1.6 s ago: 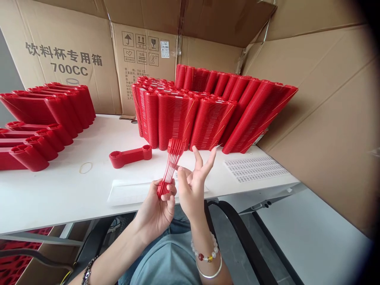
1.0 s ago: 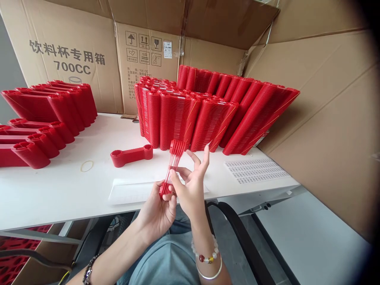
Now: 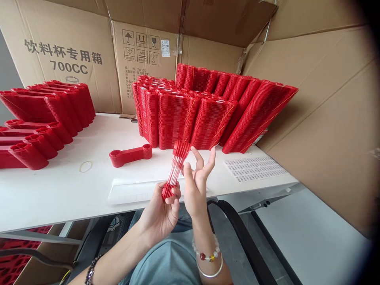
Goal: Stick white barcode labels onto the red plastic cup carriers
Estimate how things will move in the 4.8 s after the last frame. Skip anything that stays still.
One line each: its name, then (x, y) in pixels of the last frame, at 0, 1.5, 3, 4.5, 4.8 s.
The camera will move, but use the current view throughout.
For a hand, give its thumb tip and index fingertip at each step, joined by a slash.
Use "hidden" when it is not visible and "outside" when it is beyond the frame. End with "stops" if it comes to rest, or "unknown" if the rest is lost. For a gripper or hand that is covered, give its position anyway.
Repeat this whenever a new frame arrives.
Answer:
bunch of red plastic cup carriers: (175, 170) (176, 171) (174, 180) stops
left hand: (166, 184)/(174, 184) (169, 184)/(174, 185) (165, 175)/(165, 176) (168, 180)/(167, 178) (168, 179)/(167, 177)
right hand: (188, 161)/(213, 146) (177, 165)/(213, 142) (185, 166)/(185, 172) (183, 165)/(182, 171) (175, 165)/(180, 169)

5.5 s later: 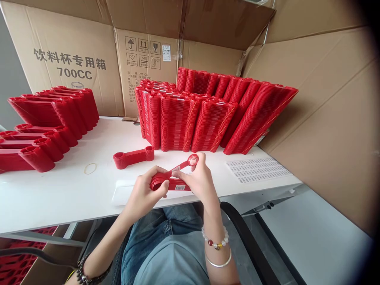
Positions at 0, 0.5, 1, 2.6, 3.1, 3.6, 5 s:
bunch of red plastic cup carriers: (174, 180) (174, 179) (175, 178) (186, 195) (100, 154) (83, 151) (97, 150)
left hand: (167, 180)/(168, 178) (168, 182)/(169, 179) (165, 177)/(166, 175) (170, 200)/(172, 199) (115, 157)/(106, 162) (102, 148)/(97, 149) (172, 182)/(170, 169)
right hand: (174, 169)/(192, 159) (172, 170)/(192, 158) (184, 157)/(190, 156) (205, 175)/(202, 172) (209, 163)/(210, 159) (195, 166)/(196, 162) (191, 164)/(188, 161)

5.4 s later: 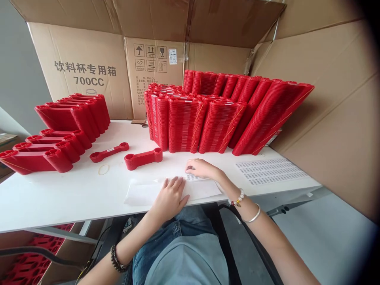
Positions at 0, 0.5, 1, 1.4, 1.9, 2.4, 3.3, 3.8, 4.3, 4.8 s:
left hand: (187, 194)/(185, 181) (187, 194)/(186, 181) (187, 194)/(186, 181) (186, 194)/(186, 181) (187, 194)/(187, 182) (186, 194)/(187, 181) (159, 155)/(186, 147) (159, 157)/(183, 151) (99, 163)/(118, 144) (87, 151)/(112, 132)
right hand: (188, 171)/(186, 175) (190, 172)/(189, 174) (193, 175)/(183, 159) (201, 169)/(196, 145) (203, 167)/(199, 147) (200, 174)/(193, 157) (172, 236)/(163, 200) (190, 211)/(188, 179) (260, 161)/(232, 152) (219, 178)/(214, 168)

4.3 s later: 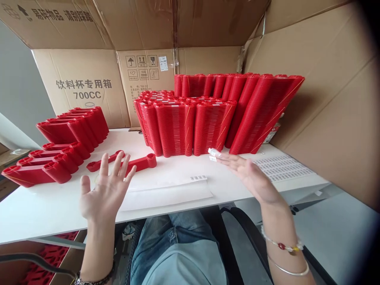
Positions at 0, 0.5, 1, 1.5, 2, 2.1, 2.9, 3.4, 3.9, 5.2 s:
bunch of red plastic cup carriers: (140, 162) (140, 162) (140, 162) (140, 162) (139, 162) (140, 162) (173, 177) (180, 195) (182, 185) (178, 177)
white barcode label: hidden hidden hidden hidden hidden hidden hidden (206, 141) (227, 134) (179, 175)
white barcode label: hidden hidden hidden hidden hidden hidden hidden (192, 146) (221, 138) (193, 138)
white barcode label: hidden hidden hidden hidden hidden hidden hidden (180, 164) (211, 150) (191, 150)
left hand: (86, 173)/(106, 153) (65, 164)/(93, 143) unknown
right hand: (241, 162)/(216, 153) (212, 180)/(208, 170) (212, 181)/(207, 172) (211, 180)/(207, 172) (215, 176)/(211, 162) (216, 173)/(212, 158) (184, 169)/(198, 141) (194, 174)/(205, 147) (209, 165)/(223, 142) (184, 168)/(193, 143)

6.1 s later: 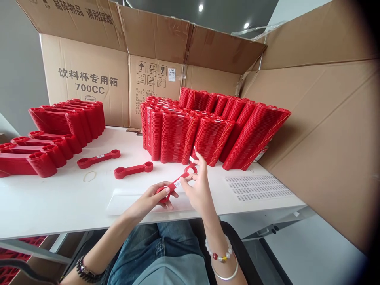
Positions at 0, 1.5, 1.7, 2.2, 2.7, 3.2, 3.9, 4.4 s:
bunch of red plastic cup carriers: (176, 184) (175, 183) (178, 184) (174, 183) (174, 189) (163, 185) stops
white barcode label: (177, 183) (175, 183) (179, 183) (175, 182) (172, 185) (151, 174) stops
white barcode label: (195, 149) (196, 146) (207, 147) (212, 146) (213, 138) (179, 173) (173, 181) (173, 182)
white barcode label: (192, 159) hidden hidden (210, 152) (202, 144) (187, 151) (183, 154) (182, 155)
left hand: (173, 186)/(177, 189) (172, 186)/(176, 192) (172, 187)/(177, 192) (170, 188)/(172, 187) (172, 200)/(170, 200) (169, 187)/(172, 188) (169, 187)/(168, 193) (169, 186)/(168, 192)
right hand: (183, 177)/(195, 152) (180, 171)/(196, 149) (184, 169)/(203, 149) (193, 165)/(211, 149) (186, 163)/(211, 141) (180, 175)/(188, 156) (175, 177)/(183, 157) (176, 175)/(182, 158)

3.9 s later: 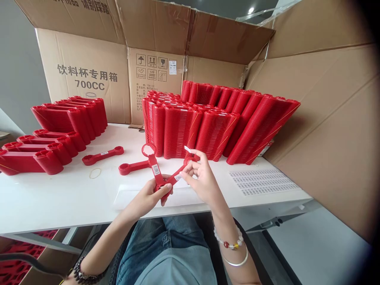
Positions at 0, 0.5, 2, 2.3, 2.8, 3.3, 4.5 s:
bunch of red plastic cup carriers: (168, 180) (168, 179) (176, 187) (181, 197) (170, 181) stops
white barcode label: (156, 169) (156, 170) (165, 179) (173, 191) (155, 173) stops
white barcode label: (178, 177) (178, 177) (187, 185) (179, 188) (161, 170) stops
white barcode label: (187, 149) (186, 150) (211, 147) (184, 135) (185, 176) (182, 180) (182, 178)
left hand: (175, 182)/(173, 188) (174, 181)/(173, 187) (179, 193)/(181, 192) (184, 204)/(180, 212) (177, 183)/(180, 185) stops
right hand: (180, 172)/(188, 152) (180, 170)/(187, 153) (203, 168)/(211, 148) (182, 161)/(186, 137) (188, 171)/(191, 176) (185, 174)/(187, 179) (177, 175)/(184, 177)

